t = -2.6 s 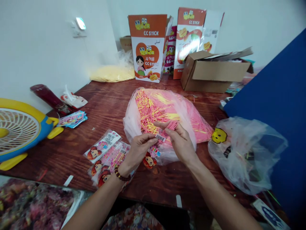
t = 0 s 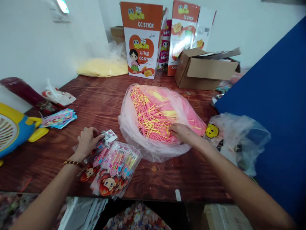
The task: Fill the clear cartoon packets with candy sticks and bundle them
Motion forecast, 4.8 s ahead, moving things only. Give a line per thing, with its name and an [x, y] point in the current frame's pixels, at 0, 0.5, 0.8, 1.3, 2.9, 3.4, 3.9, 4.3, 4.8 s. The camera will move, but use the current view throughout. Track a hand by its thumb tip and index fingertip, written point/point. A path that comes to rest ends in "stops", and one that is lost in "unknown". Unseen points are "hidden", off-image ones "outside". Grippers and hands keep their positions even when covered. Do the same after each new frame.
clear cartoon packet: [97, 146] [93, 145] [93, 141] [127, 155] [159, 137] [154, 141] [150, 145] [148, 168] [147, 165]
bunch of pink candy sticks: hidden hidden hidden hidden hidden hidden hidden [170, 136] [162, 135]
left hand: [103, 134]/[99, 135] [97, 131]/[95, 132] [98, 128]/[95, 127] [135, 138]/[131, 139] [166, 125]/[161, 126] unknown
right hand: [171, 131]/[169, 133] [164, 130]/[166, 129] [161, 133]/[161, 132] [158, 135]/[156, 136] [162, 141]/[163, 139] [161, 142]/[164, 139] [163, 143]/[166, 141] [167, 137]/[167, 137] [161, 137]/[162, 140]

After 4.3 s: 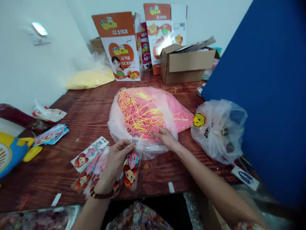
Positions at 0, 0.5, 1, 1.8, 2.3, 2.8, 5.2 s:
clear cartoon packet: [131, 165] [132, 162] [130, 170] [133, 167] [137, 156] [129, 147] [95, 173]
bunch of pink candy sticks: [155, 132] [143, 132] [144, 131] [143, 128] [138, 134] [132, 139] hidden
left hand: [135, 145]/[132, 146] [138, 143]/[136, 149] [136, 148]/[134, 157] [138, 145]/[136, 155] [139, 141]/[141, 144] [128, 140]/[133, 137] [91, 144]/[86, 146]
right hand: [152, 133]/[153, 133] [142, 134]/[144, 137] [141, 133]/[143, 135] [142, 124]/[141, 123] [141, 127]/[135, 125] [139, 139]/[140, 140] [152, 128]/[153, 130]

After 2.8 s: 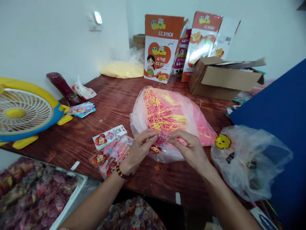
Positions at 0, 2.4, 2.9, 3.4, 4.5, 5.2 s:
clear cartoon packet: [158, 144] [117, 155] stops
clear cartoon packet: [109, 137] [108, 133] [107, 132] [105, 122] [149, 159] [159, 153]
bunch of yellow candy sticks: hidden [173, 130] [174, 129] [172, 133] [165, 136] [185, 125]
left hand: [158, 137]/[162, 136] [113, 128]/[108, 128] [112, 126]/[110, 126] [111, 117]/[107, 115] [163, 145]/[157, 150] [163, 146]/[163, 152]
right hand: [169, 140]/[169, 141] [173, 132]/[173, 134] [175, 128]/[176, 130] [171, 133]/[173, 135] [169, 139]/[171, 142] [189, 122]/[186, 122]

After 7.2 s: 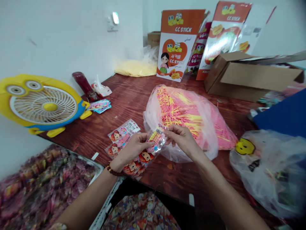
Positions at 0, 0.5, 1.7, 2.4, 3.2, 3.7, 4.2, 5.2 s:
clear cartoon packet: [152, 144] [134, 152] [137, 150] stops
clear cartoon packet: [123, 132] [123, 132] [122, 130] [133, 135] [158, 145] [192, 137] [178, 143] [170, 163]
bunch of yellow candy sticks: [154, 137] [139, 144] stops
left hand: [157, 143]/[154, 145] [132, 146]/[133, 140] [127, 123]/[124, 124] unknown
right hand: [164, 132]/[167, 136] [147, 139]/[149, 144] [189, 134]/[188, 136] [181, 138]/[179, 137] [188, 133]/[188, 136] [183, 137]/[180, 133] [186, 138]/[186, 137] [184, 138]/[184, 137]

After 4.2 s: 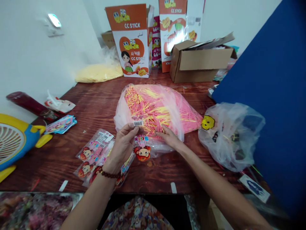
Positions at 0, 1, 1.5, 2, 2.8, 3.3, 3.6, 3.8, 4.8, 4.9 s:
clear cartoon packet: [141, 142] [139, 164] [141, 162] [139, 158] [140, 153] [143, 151] [144, 151] [144, 150] [144, 136] [142, 134]
bunch of pink candy sticks: hidden hidden [156, 129] [159, 126] [166, 121] [161, 119] [160, 119] [163, 119] [149, 120] [147, 119]
left hand: [140, 129]/[137, 128] [142, 148]/[140, 148] [148, 146]/[144, 149] [149, 142]/[146, 145] [149, 139]/[150, 142] [149, 136]/[152, 138] [151, 136]/[153, 138] [149, 136]/[151, 137] [150, 123]/[151, 123] [149, 122]/[150, 122]
right hand: [155, 132]/[156, 131] [154, 133]/[155, 132] [153, 130]/[155, 130] [155, 128]/[155, 128] [162, 118]/[161, 118] [159, 116]/[157, 116] [159, 114]/[156, 116] [160, 116]/[156, 116] [150, 111]/[144, 113] [147, 112]/[142, 113]

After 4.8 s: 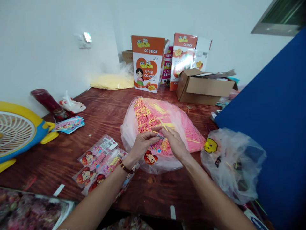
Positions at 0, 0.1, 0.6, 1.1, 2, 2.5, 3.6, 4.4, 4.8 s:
clear cartoon packet: [154, 150] [152, 149] [147, 145] [141, 153] [145, 148] [134, 151] [130, 156] [133, 163] [132, 164]
bunch of pink candy sticks: [160, 136] [159, 135] [150, 137] [142, 143] [148, 141] [135, 144] [132, 148] [137, 153] [136, 154]
few yellow candy sticks: hidden hidden hidden hidden hidden hidden [160, 142] [155, 124] [145, 135]
left hand: [160, 139]/[160, 138] [159, 137]/[159, 137] [150, 130]/[152, 132] [148, 140]/[145, 140] [152, 143]/[149, 142] [139, 145]/[139, 142] [136, 152]/[136, 148] [140, 157]/[142, 154] [141, 157]/[141, 155]
right hand: [162, 129]/[155, 128] [160, 129]/[154, 128] [169, 122]/[166, 123] [157, 133]/[159, 136] [156, 129]/[155, 131] [158, 148]/[157, 149] [160, 145]/[160, 148] [152, 126]/[153, 130] [145, 134]/[152, 142]

